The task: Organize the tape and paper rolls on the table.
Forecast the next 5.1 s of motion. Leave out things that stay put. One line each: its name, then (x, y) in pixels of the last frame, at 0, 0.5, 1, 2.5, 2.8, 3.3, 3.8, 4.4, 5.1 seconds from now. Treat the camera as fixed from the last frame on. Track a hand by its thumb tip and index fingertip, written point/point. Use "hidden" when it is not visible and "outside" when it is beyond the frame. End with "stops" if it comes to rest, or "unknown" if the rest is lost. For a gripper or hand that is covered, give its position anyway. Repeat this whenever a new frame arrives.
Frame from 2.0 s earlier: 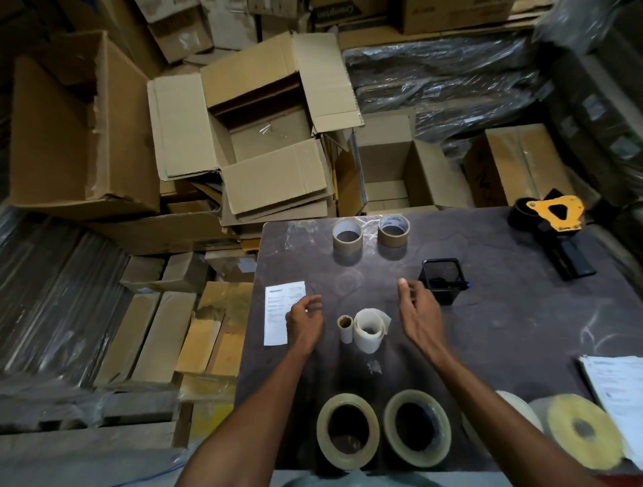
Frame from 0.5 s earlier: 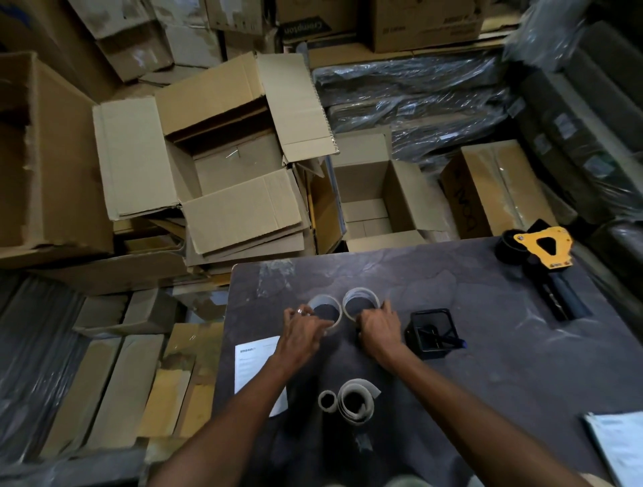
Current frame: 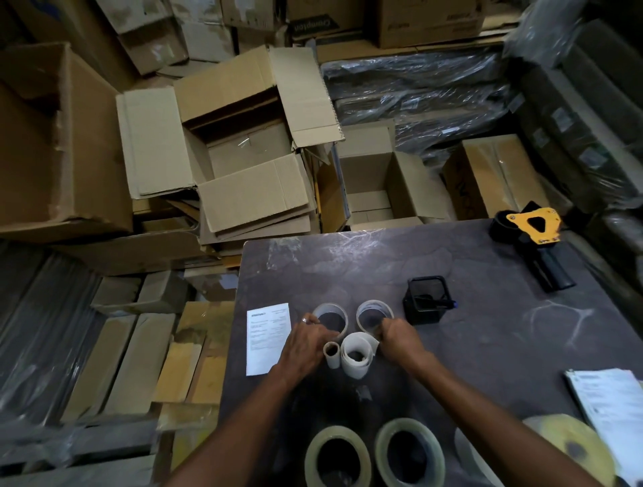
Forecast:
brown tape roll: (330, 321) (331, 332) stops
brown tape roll: (374, 317) (380, 329) stops
large white label roll: (476, 457) (476, 457) (476, 457) (476, 457) (476, 457) (476, 457) (476, 457) (476, 457) (503, 454)
large yellow label roll: (571, 448) (571, 448) (571, 448) (571, 448) (571, 448) (571, 448) (571, 448) (571, 448) (552, 448)
left hand: (336, 342)/(333, 346) (323, 358)/(341, 348) (298, 351)/(310, 335) (250, 361)/(243, 337) (249, 364)/(242, 340) (260, 368)/(260, 349) (306, 391)/(312, 383) (389, 414)/(398, 407) (508, 472)/(492, 423)
right hand: (383, 341)/(384, 335) (382, 357)/(380, 349) (382, 323)/(374, 313) (273, 399)/(280, 361) (273, 397)/(277, 362) (279, 390)/(282, 365) (332, 402)/(323, 391) (434, 421)/(425, 395) (569, 450)/(560, 429)

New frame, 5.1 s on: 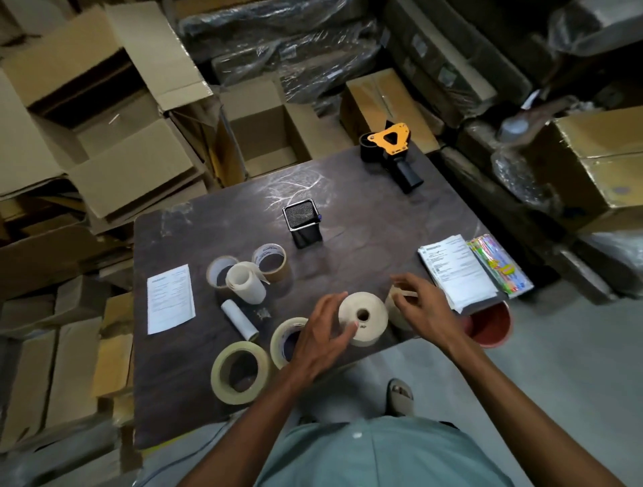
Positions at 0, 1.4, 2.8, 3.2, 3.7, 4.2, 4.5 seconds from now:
large white label roll: (362, 317) (358, 316) (203, 250) (156, 230) (151, 217) (153, 213) (158, 218)
large yellow label roll: (404, 304) (405, 298) (274, 219) (224, 197) (197, 194) (202, 198) (202, 198)
left hand: (358, 324)/(347, 295) (388, 329)/(358, 299) (227, 263)/(184, 230) (173, 244)/(133, 210) (164, 222)/(134, 200) (165, 216)/(141, 202) (169, 220)/(141, 206)
right hand: (397, 295)/(393, 283) (409, 322)/(409, 275) (260, 249)/(265, 188) (204, 225)/(213, 166) (184, 214)/(187, 169) (189, 214)/(196, 178) (190, 212)/(197, 178)

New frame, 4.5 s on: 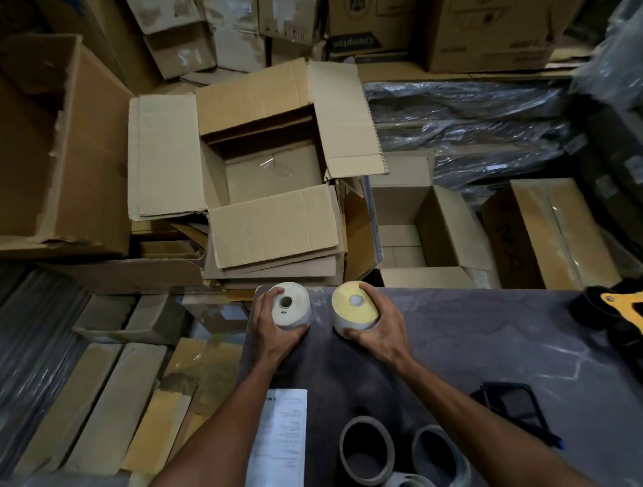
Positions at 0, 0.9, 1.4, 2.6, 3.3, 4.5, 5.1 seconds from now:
left hand: (307, 324)/(281, 292) (289, 358)/(281, 296) (290, 371)/(287, 338) outside outside outside outside
right hand: (342, 331)/(362, 285) (348, 345)/(360, 291) (371, 347)/(377, 319) outside outside outside outside

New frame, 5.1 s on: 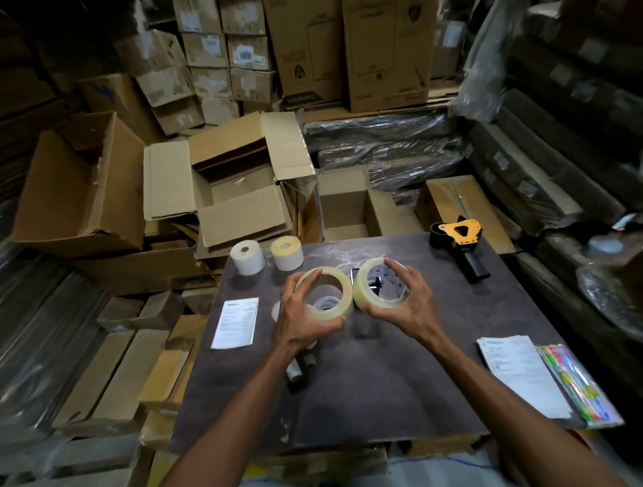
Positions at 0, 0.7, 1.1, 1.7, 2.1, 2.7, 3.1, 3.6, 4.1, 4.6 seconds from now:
clear tape roll, brown core: (325, 294) (327, 241) (332, 240) (337, 247) stops
clear tape roll, white core: (383, 285) (370, 232) (369, 229) (372, 242) (372, 246) stops
left hand: (342, 316)/(321, 268) (341, 255)/(323, 225) (347, 244)/(326, 227) (353, 251)/(335, 234) (354, 250)/(336, 234) (348, 260)/(329, 233) (343, 268)/(315, 240) (341, 267)/(320, 249) (327, 265)/(327, 255) (334, 265)/(340, 260)
right hand: (367, 307)/(388, 259) (357, 248)/(374, 214) (359, 241)/(370, 212) (362, 249)/(372, 228) (363, 254)/(374, 232) (366, 255)/(377, 230) (366, 254)/(383, 230) (373, 260)/(389, 234) (379, 249)/(382, 236) (374, 249)/(371, 239)

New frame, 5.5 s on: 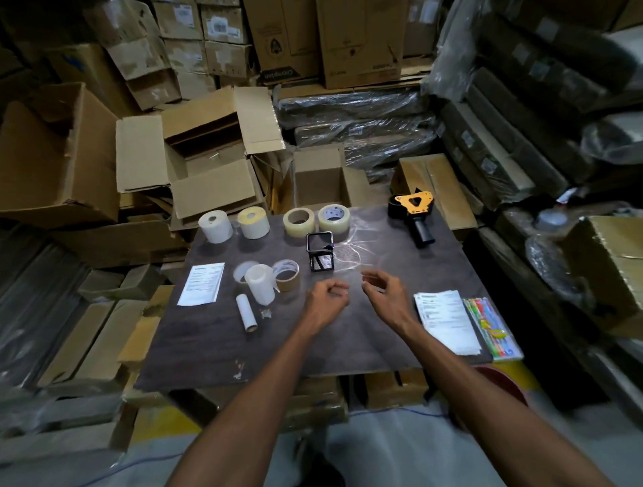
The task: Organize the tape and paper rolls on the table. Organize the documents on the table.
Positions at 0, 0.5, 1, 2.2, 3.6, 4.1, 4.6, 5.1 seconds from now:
stack of printed documents: (447, 321) (447, 321) (440, 326) (432, 330) (430, 303) (429, 299) (428, 299) (423, 302)
left hand: (344, 298)/(350, 291) (393, 312)/(400, 307) (426, 322)/(429, 313) (429, 345)/(432, 322) (434, 310)/(432, 284) (435, 298)/(422, 272) (426, 295)/(403, 267) (423, 300)/(411, 279)
right hand: (366, 286)/(362, 275) (415, 309)/(414, 298) (456, 318)/(459, 309) (441, 321)/(464, 296) (456, 297)/(453, 278) (457, 278)/(461, 273) (456, 285)/(462, 275) (446, 289)/(449, 266)

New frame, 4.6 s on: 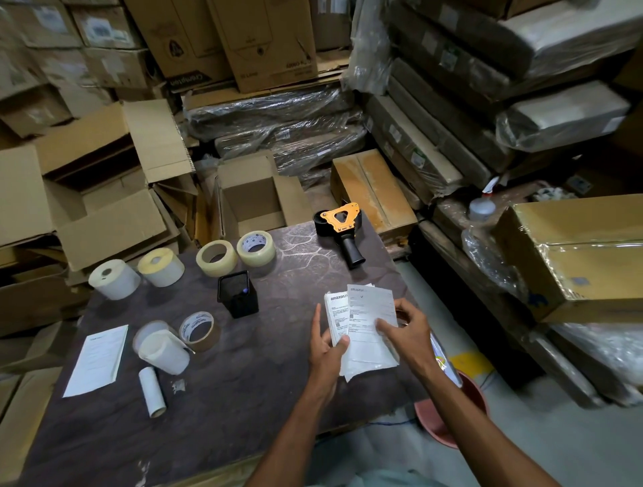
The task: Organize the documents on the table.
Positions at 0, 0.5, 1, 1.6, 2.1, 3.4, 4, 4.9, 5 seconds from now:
stack of printed documents: (362, 330) (356, 335) (359, 339) (360, 341) (361, 329) (357, 343) (350, 326) (332, 340) (324, 344)
left hand: (350, 340)/(322, 309) (347, 346)/(334, 321) (349, 348)/(334, 324) (351, 348)/(336, 323) (343, 341)/(331, 323) (344, 349)/(344, 325) (332, 346)/(323, 321) (315, 369)/(321, 344) (309, 372)/(312, 346)
right hand: (380, 324)/(384, 312) (368, 332)/(369, 303) (365, 333)/(369, 301) (365, 329)/(369, 309) (387, 312)/(391, 304) (361, 347)/(378, 306) (362, 340)/(367, 321) (354, 351)/(343, 336) (347, 351)/(336, 338)

